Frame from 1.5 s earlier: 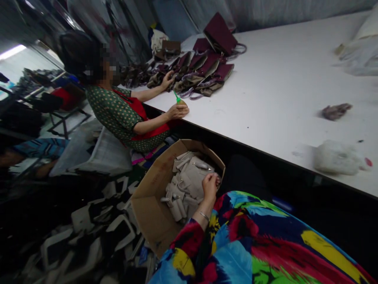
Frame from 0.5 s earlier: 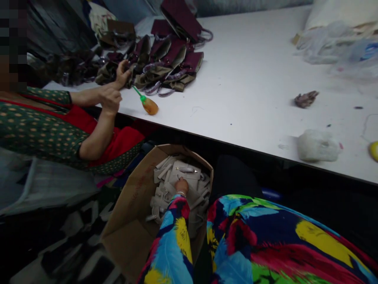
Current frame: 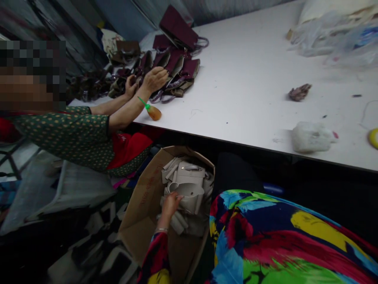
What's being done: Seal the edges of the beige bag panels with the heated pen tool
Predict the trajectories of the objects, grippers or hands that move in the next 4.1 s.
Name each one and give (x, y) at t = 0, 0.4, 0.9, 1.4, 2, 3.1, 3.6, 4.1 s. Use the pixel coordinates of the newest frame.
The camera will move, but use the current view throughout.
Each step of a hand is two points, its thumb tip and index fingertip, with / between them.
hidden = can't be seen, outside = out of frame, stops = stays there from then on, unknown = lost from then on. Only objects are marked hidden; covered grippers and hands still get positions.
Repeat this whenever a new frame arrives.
beige leather bag: (189, 192) (194, 216) outside outside hidden outside outside hidden
white heated pen tool: hidden hidden (318, 172) (303, 165) (339, 173) (311, 181) (320, 174) outside
left hand: (182, 196)/(180, 198) (163, 191)/(154, 213) (266, 151)/(237, 167) (298, 162)/(266, 185) (313, 201)/(276, 231) (278, 167)/(280, 158) (276, 152)/(272, 152) unknown

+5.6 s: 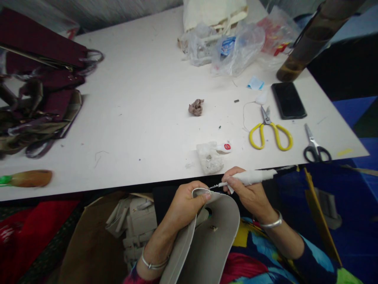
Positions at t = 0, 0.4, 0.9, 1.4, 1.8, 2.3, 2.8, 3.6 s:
beige leather bag: (204, 238) (206, 246) (207, 247) (197, 238) (196, 238) (195, 241) (196, 244) (197, 248)
white heated pen tool: (251, 177) (249, 181) (247, 189) (269, 176) (255, 170) (254, 172) (239, 179) (234, 180)
left hand: (212, 195)/(209, 196) (215, 200)/(212, 202) (214, 202)/(210, 204) (198, 190)/(193, 189) (195, 188)/(191, 187) (197, 188)/(192, 188) (199, 191)/(193, 190) (200, 194)/(196, 192)
right hand: (226, 176)/(224, 182) (223, 184)/(223, 191) (219, 189)/(221, 197) (236, 165)/(234, 169) (228, 163)/(227, 167) (226, 166)/(225, 168) (215, 181)/(213, 185) (210, 184)/(209, 186)

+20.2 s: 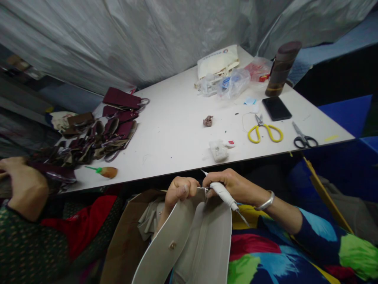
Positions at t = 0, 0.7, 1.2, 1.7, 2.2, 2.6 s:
beige leather bag: (192, 241) (193, 230) (204, 212) (211, 207) stops
white heated pen tool: (224, 196) (226, 193) (228, 184) (251, 152) (244, 154) (241, 153)
left hand: (186, 185)/(180, 199) (202, 196)/(207, 181) (211, 182)/(211, 182) (217, 177)/(216, 181) stops
right hand: (205, 195)/(207, 194) (207, 183)/(209, 187) (214, 177)/(211, 171) (231, 150)/(232, 150) (227, 152)/(227, 152) (225, 152)/(227, 152)

